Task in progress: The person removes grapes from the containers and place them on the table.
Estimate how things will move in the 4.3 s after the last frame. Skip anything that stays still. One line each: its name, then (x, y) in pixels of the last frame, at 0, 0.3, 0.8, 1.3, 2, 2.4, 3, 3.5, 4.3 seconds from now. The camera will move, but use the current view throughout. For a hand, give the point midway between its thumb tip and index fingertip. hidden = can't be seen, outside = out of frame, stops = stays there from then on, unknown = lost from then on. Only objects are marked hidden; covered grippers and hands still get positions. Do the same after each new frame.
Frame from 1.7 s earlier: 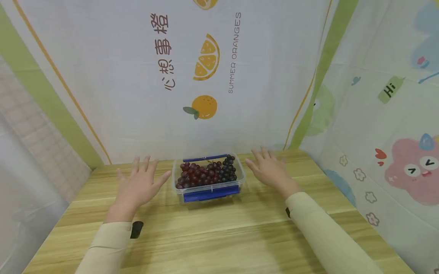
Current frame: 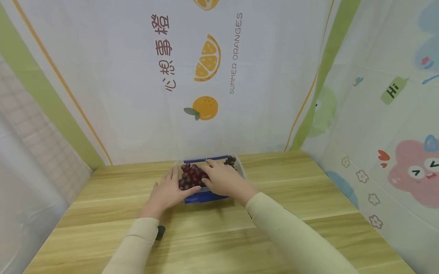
red grape bunch: (196, 176) (196, 176) (199, 175) (199, 175) (198, 175) (200, 171) (203, 163) (220, 150) (260, 155)
right hand: (197, 174) (191, 181) (194, 179) (196, 178) (199, 177) (203, 172) (206, 162) (225, 149) (265, 155)

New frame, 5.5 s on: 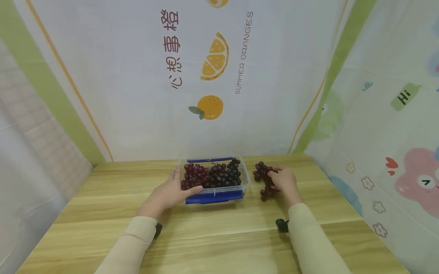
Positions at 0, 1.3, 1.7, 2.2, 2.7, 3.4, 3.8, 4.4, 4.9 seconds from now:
black grape bunch: (233, 173) (233, 173) (233, 173) (233, 173) (233, 173) (234, 176) (233, 174) (243, 157) (252, 152)
right hand: (268, 171) (221, 174) (217, 173) (218, 174) (218, 177) (225, 175) (224, 164) (234, 148) (248, 142)

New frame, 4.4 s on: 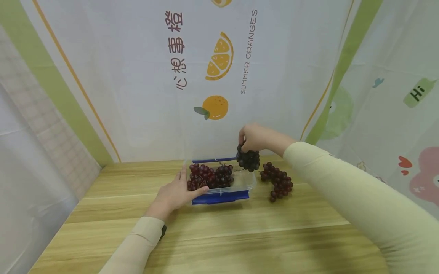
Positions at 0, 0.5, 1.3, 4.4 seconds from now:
black grape bunch: (248, 158) (258, 153) (295, 148) hidden
right hand: (239, 148) (253, 142) (292, 139) unknown

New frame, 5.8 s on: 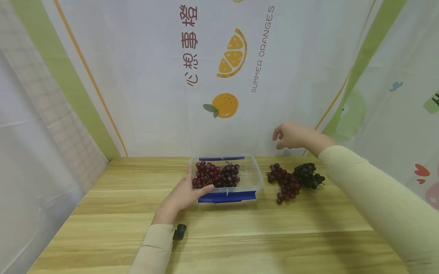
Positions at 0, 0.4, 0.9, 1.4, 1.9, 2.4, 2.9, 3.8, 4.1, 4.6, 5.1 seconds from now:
right hand: (272, 145) (244, 148) (226, 157) (219, 169) (218, 178) (222, 181) (227, 181) (229, 178) (230, 177) (229, 173) (229, 163)

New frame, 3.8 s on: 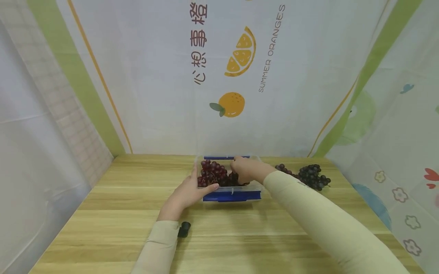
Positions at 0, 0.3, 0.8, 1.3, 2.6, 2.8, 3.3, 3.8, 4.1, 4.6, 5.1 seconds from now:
large dark purple grape bunch: (234, 179) (235, 179) (237, 177) (238, 172) (261, 165) (272, 170) (298, 199) (315, 223) (311, 233) (301, 236) (299, 239)
right hand: (235, 178) (235, 177) (235, 172) (235, 163) (260, 148) (271, 153) (298, 178) (313, 201) (310, 210) (305, 216) (291, 223)

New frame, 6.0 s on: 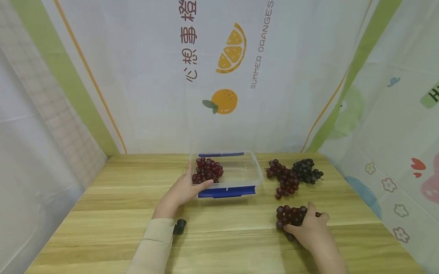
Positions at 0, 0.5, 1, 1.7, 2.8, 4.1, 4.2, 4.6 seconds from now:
small red grape bunch: (208, 170) (208, 170) (208, 170) (208, 170) (206, 170) (219, 169) (223, 167) (227, 160)
right hand: (296, 215) (295, 217) (301, 207) (285, 179) (209, 171) (223, 167) (223, 163) (227, 149)

